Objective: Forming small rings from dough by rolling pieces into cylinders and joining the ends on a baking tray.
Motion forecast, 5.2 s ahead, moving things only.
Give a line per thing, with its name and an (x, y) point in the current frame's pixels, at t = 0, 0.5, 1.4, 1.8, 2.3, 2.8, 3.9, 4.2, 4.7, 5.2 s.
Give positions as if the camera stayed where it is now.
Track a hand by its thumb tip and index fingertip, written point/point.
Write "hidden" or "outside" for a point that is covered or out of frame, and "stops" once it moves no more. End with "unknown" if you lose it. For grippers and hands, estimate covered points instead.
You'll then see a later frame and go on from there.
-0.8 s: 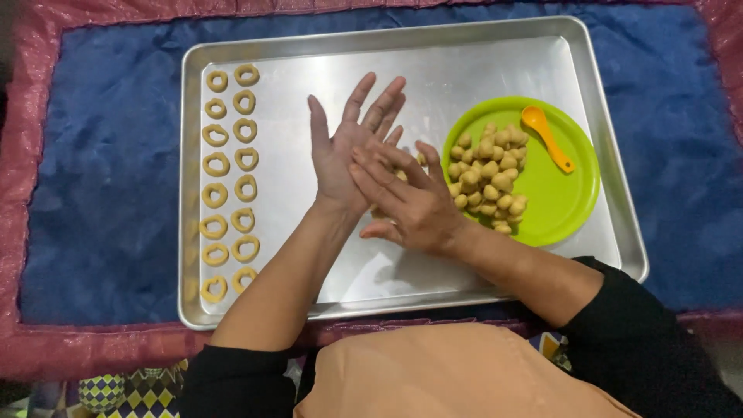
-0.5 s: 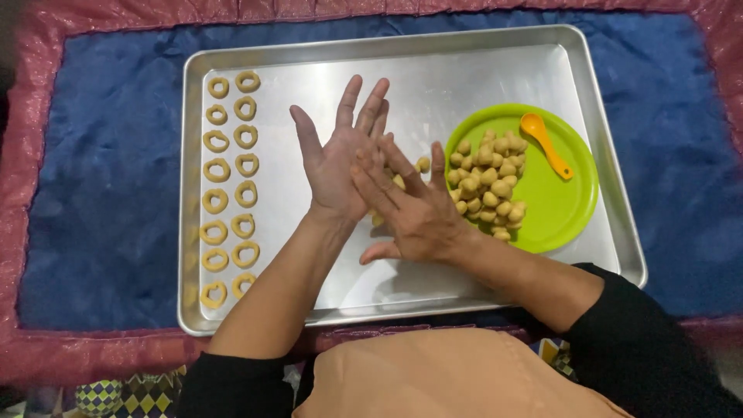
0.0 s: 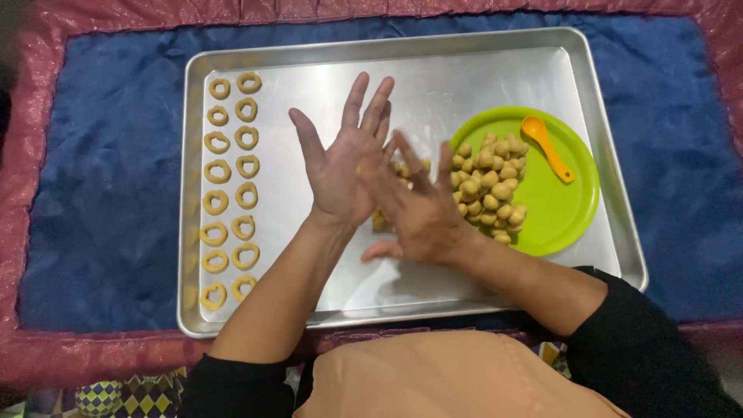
left hand: (292, 122)/(367, 73) (290, 122)/(367, 79) (287, 122)/(369, 82) (282, 121)/(365, 82) (285, 118)/(377, 84) (288, 116)/(381, 85) (290, 116)/(386, 88) (289, 117)/(386, 89) (291, 117)/(390, 89) (293, 115)/(395, 92)
right hand: (355, 253)/(360, 164) (359, 222)/(371, 136) (355, 231)/(361, 148) (348, 263)/(341, 178) (353, 250)/(352, 162) (360, 233)/(361, 145) (350, 250)/(347, 166) (355, 258)/(347, 167) (352, 251)/(353, 163) (355, 239)/(361, 148)

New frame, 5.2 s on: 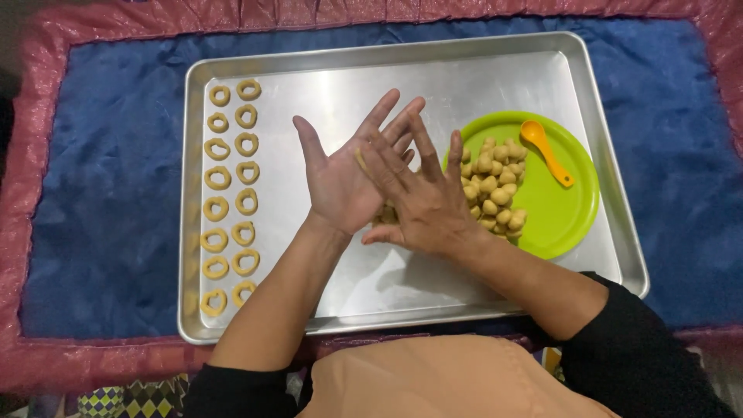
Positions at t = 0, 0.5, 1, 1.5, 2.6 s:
small piece of yellow dough: (365, 164) (386, 178) (397, 185) (383, 149) (405, 152)
left hand: (294, 118)/(394, 94) (316, 122)/(414, 100) (379, 124)/(415, 157) (379, 122)/(388, 126) (393, 139)/(387, 128)
right hand: (355, 240)/(361, 150) (384, 179)/(390, 145) (407, 150)/(409, 145) (391, 170)/(396, 139) (427, 150)/(421, 137)

